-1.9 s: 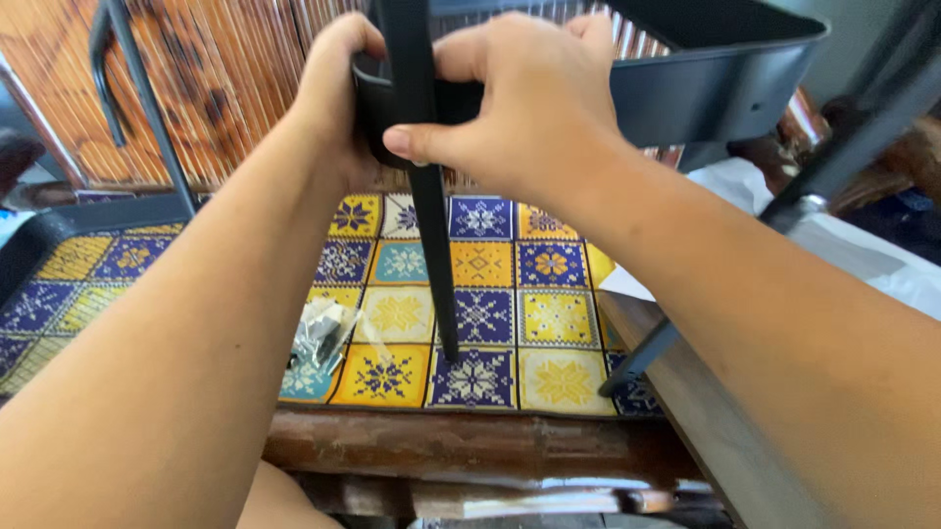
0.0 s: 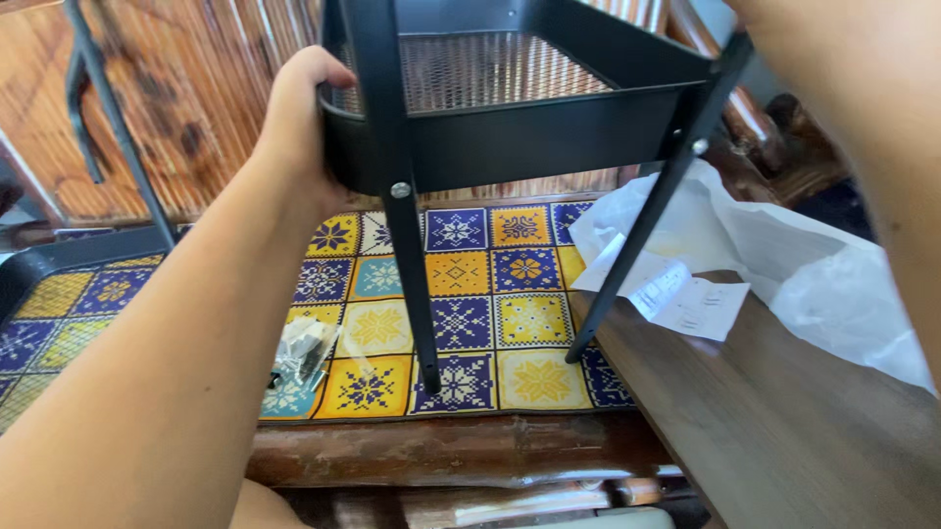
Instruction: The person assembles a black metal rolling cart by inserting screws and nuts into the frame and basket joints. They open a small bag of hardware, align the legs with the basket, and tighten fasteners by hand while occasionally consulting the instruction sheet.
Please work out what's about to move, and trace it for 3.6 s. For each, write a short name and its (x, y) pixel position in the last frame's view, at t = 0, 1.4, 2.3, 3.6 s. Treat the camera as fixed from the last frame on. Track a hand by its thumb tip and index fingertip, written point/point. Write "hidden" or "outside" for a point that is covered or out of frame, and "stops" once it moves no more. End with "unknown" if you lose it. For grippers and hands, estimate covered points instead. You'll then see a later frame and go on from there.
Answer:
left hand: (353, 62)/(396, 81) (281, 27)/(348, 66) (410, 125)/(355, 130) (433, 123)/(354, 64)
right hand: outside (693, 89)/(690, 106) (691, 84)/(680, 91) (694, 87)/(708, 105)

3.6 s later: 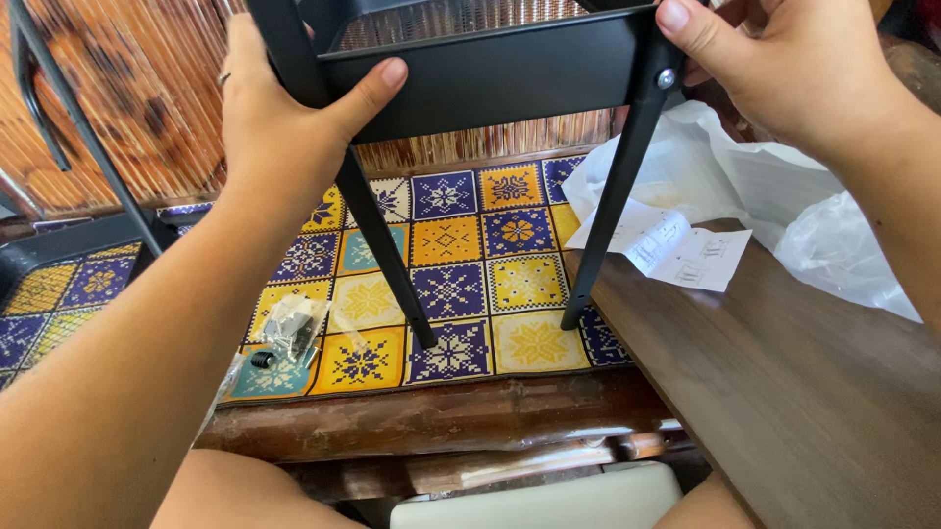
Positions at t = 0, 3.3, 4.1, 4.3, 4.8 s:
black metal cart frame with mesh basket: (493, 76) hidden (502, 64) (510, 65) (510, 61)
white instruction sheet: (662, 245) (702, 305) (744, 221) (798, 140) (841, 97)
right hand: (667, 19)/(685, 39) (734, 352)/(767, 287) (816, 201)/(829, 149) (885, 137)/(819, 146) (879, 151)/(844, 129)

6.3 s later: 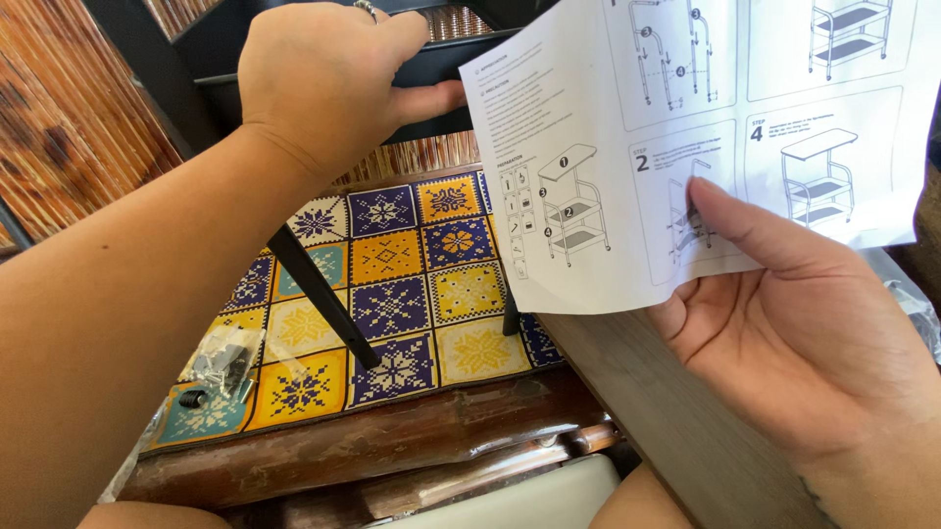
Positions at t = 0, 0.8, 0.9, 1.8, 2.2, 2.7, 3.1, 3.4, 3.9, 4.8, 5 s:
white instruction sheet: (694, 141) (694, 140) (697, 139) (713, 99) (725, 97) (725, 93) (727, 89) (728, 90) (732, 88) stops
left hand: (458, 91)/(386, 70) (460, 87)/(387, 67) (462, 86)/(390, 66) (458, 89)/(397, 60) (455, 91)/(404, 53) (457, 90)/(403, 52) (459, 91)/(400, 59) (457, 92)/(406, 53) (455, 90)/(410, 47) (453, 90)/(406, 49) (457, 88)/(404, 52)
right hand: (719, 192)/(679, 177) (720, 190)/(676, 172) (722, 189)/(680, 173) (752, 170)/(686, 130) (767, 161)/(706, 120) (774, 161)/(712, 105) (779, 166)/(707, 111) (785, 157)/(712, 109) (787, 157)/(713, 102) (799, 150)/(720, 95) (799, 153)/(719, 93)

